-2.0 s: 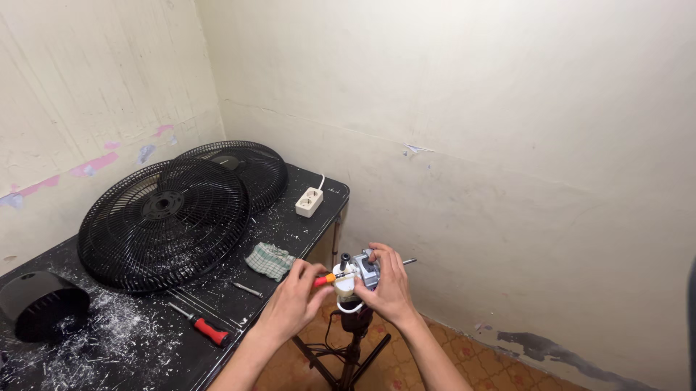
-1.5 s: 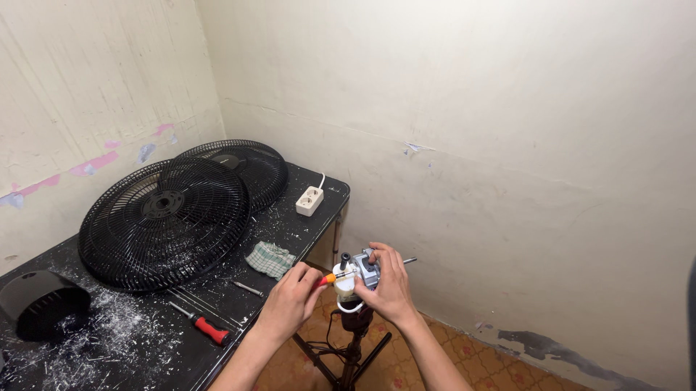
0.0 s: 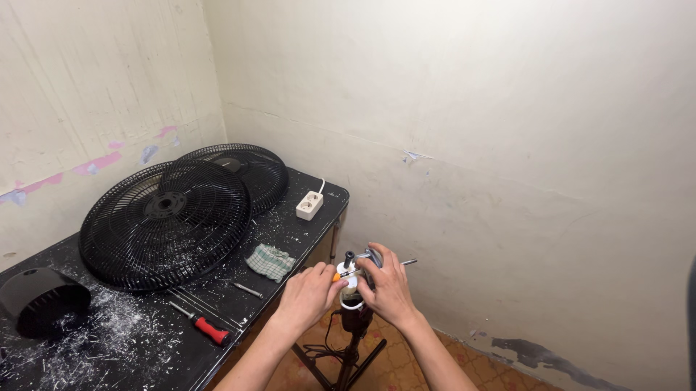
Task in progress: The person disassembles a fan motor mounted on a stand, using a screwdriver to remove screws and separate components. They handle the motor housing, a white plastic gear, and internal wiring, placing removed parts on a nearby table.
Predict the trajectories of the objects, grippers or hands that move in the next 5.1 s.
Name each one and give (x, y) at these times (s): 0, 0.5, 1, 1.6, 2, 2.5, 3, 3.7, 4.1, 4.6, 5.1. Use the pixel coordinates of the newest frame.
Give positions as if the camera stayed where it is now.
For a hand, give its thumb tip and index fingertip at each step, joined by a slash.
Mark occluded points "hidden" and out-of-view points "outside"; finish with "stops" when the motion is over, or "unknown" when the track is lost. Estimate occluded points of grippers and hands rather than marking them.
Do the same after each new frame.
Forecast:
orange and red screwdriver: (337, 277) (341, 275) (330, 280) (314, 287) (310, 276) (284, 277) (235, 294) (225, 309) stops
fan motor on black stand: (362, 270) (360, 267) (354, 266) (347, 270) (344, 271) (342, 270) (342, 272) (335, 266) (338, 267) (346, 272) (346, 272)
small silver screw: hidden hidden hidden hidden hidden hidden hidden hidden hidden (337, 268) (327, 298)
left hand: (345, 282)/(329, 279) (344, 282)/(337, 274) (340, 283)/(335, 275) (329, 287)/(325, 281) (319, 279)/(324, 280) (290, 276)/(301, 275) (230, 284)/(212, 278) (230, 298)/(228, 297) (226, 297)/(221, 296) (264, 254)/(288, 253) (296, 264)/(342, 243)
right hand: (359, 280)/(359, 263) (358, 274)/(357, 263) (361, 273)/(352, 263) (344, 276)/(347, 268) (346, 265)/(348, 259) (339, 267)/(338, 259) (340, 269)/(338, 261) (337, 269)/(335, 261) (338, 270)/(335, 262) (345, 271)/(342, 262) (337, 311)/(329, 298)

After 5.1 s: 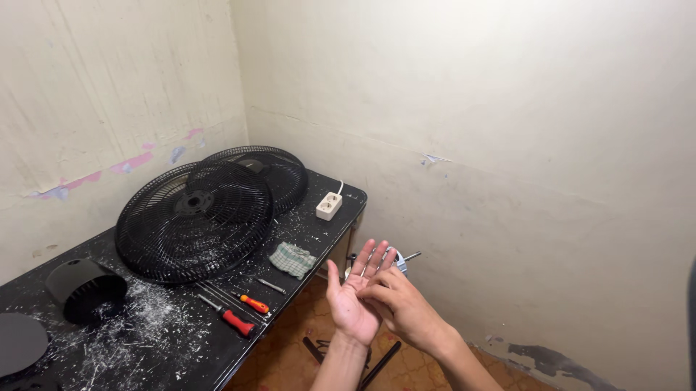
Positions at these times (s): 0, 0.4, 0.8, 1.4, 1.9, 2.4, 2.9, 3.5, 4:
small silver screw: (358, 294) (379, 282) (383, 293) (374, 315) (327, 333) (242, 362) outside outside outside
left hand: (327, 260)/(372, 241) (342, 265)/(383, 241) (339, 265)/(385, 237) (332, 283)/(379, 257) (284, 300)/(330, 273) (191, 338)/(230, 305) outside outside outside
right hand: (367, 308)/(360, 295) (387, 298)/(383, 282) (402, 327)/(398, 304) (386, 359)/(386, 338) (332, 342)/(329, 323) (247, 368)/(247, 361) outside outside outside

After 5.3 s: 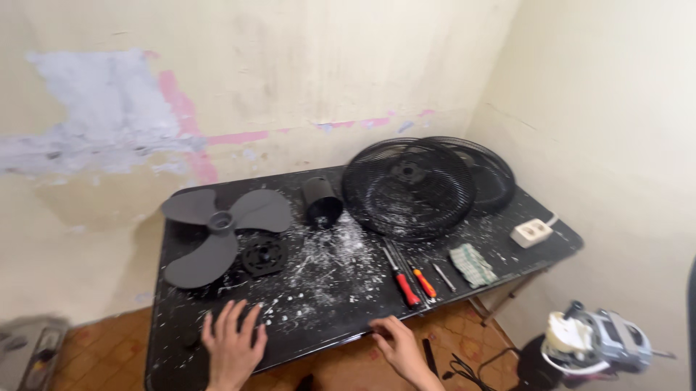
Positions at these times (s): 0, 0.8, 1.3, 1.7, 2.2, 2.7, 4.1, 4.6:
fan motor on black stand: (598, 339) (598, 339) (598, 339) (598, 339) (598, 339) (588, 327) (593, 338) (615, 322)
left hand: (262, 331)/(255, 307) (511, 389)/(518, 380) outside outside (542, 355)/(536, 333) (564, 357)/(553, 310) (552, 374)/(545, 338) (570, 362)/(543, 333)
right hand: (374, 337)/(372, 325) outside/(545, 377) outside/(578, 385) outside/(603, 377) (590, 382)/(639, 358) (587, 336)/(621, 317) (606, 346)/(612, 315) (637, 329)/(635, 303)

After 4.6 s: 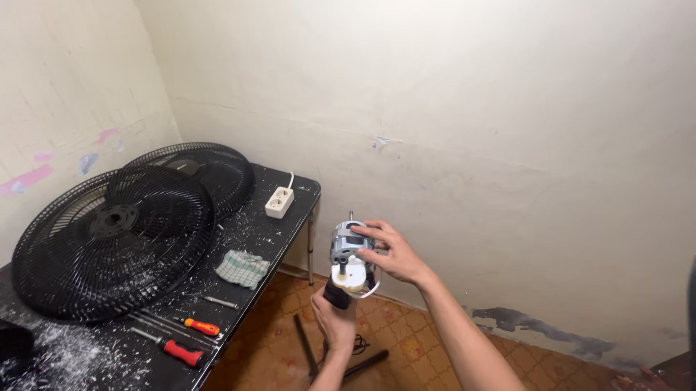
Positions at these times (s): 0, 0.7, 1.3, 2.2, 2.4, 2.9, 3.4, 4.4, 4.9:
orange and red screwdriver: (199, 326) (199, 326) (199, 326) (199, 326) (199, 326) (199, 326) (199, 326) (217, 327) (190, 314)
fan motor on black stand: (350, 254) (343, 264) (354, 263) (355, 271) (349, 274) (349, 273) (345, 275) (345, 275) (344, 281)
left hand: (355, 294)/(328, 288) (358, 306)/(334, 278) (370, 310)/(327, 270) (358, 314)/(334, 246) (348, 311)/(325, 250) (355, 315)/(328, 249) (338, 307)/(313, 260) (212, 318)/(198, 322) (201, 313)/(188, 305)
right hand: (360, 252)/(353, 230) (352, 266)/(352, 235) (363, 260)/(362, 235) (356, 307)/(365, 242) (358, 317)/(362, 246) (353, 308)/(362, 248) (349, 309)/(361, 248) (352, 309)/(362, 248) (353, 320)/(361, 252)

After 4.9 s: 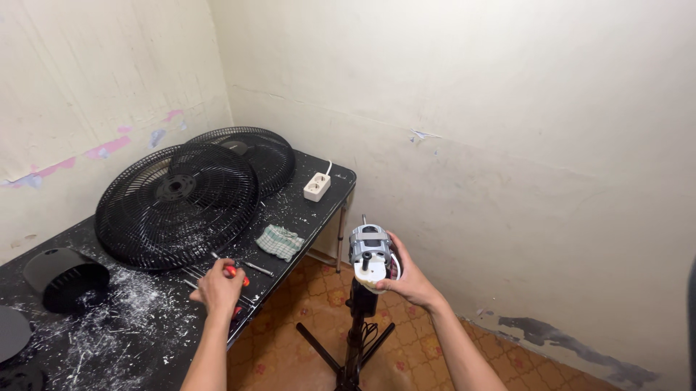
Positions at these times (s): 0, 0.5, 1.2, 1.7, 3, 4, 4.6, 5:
orange and red screwdriver: (233, 273) (293, 260) (388, 301) (411, 315) (385, 301) (382, 301) (378, 302) (378, 307)
left hand: (242, 272)/(232, 264) (295, 263)/(276, 245) (387, 309)/(378, 282) (375, 306)/(337, 244) (374, 274)/(349, 257) (371, 278)/(353, 260) (368, 280)/(353, 262) (379, 299)/(350, 259)
right hand: (375, 288)/(387, 232) (374, 293)/(397, 237) (391, 316)/(392, 295) (412, 324)/(407, 308) (384, 311)/(386, 302) (383, 307)/(382, 298) (373, 306)/(378, 304) (372, 304)/(373, 305)

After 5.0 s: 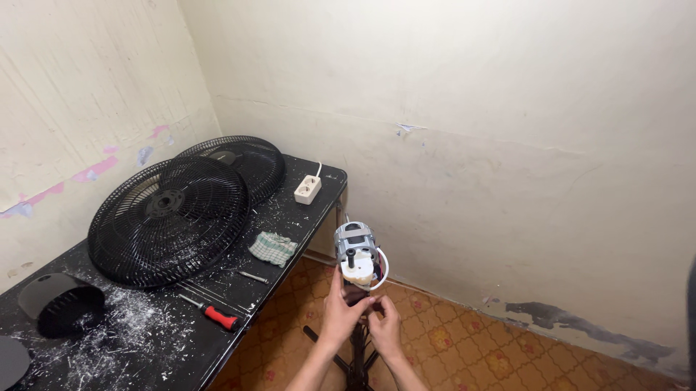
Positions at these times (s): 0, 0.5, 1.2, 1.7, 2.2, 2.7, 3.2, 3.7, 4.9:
left hand: (371, 299)/(339, 261) (372, 299)/(335, 263) (371, 301)/(339, 273) (380, 304)/(367, 305) (369, 306)/(367, 304) (375, 305)/(365, 301) (375, 304)/(367, 301) (375, 301)/(364, 295) (371, 299)/(359, 287)
right hand: (367, 305)/(367, 305) (370, 310)/(375, 299) (367, 321)/(364, 313) (379, 319)/(374, 307) (370, 322)/(369, 316) (371, 318)/(372, 312) (375, 318)/(374, 308) stops

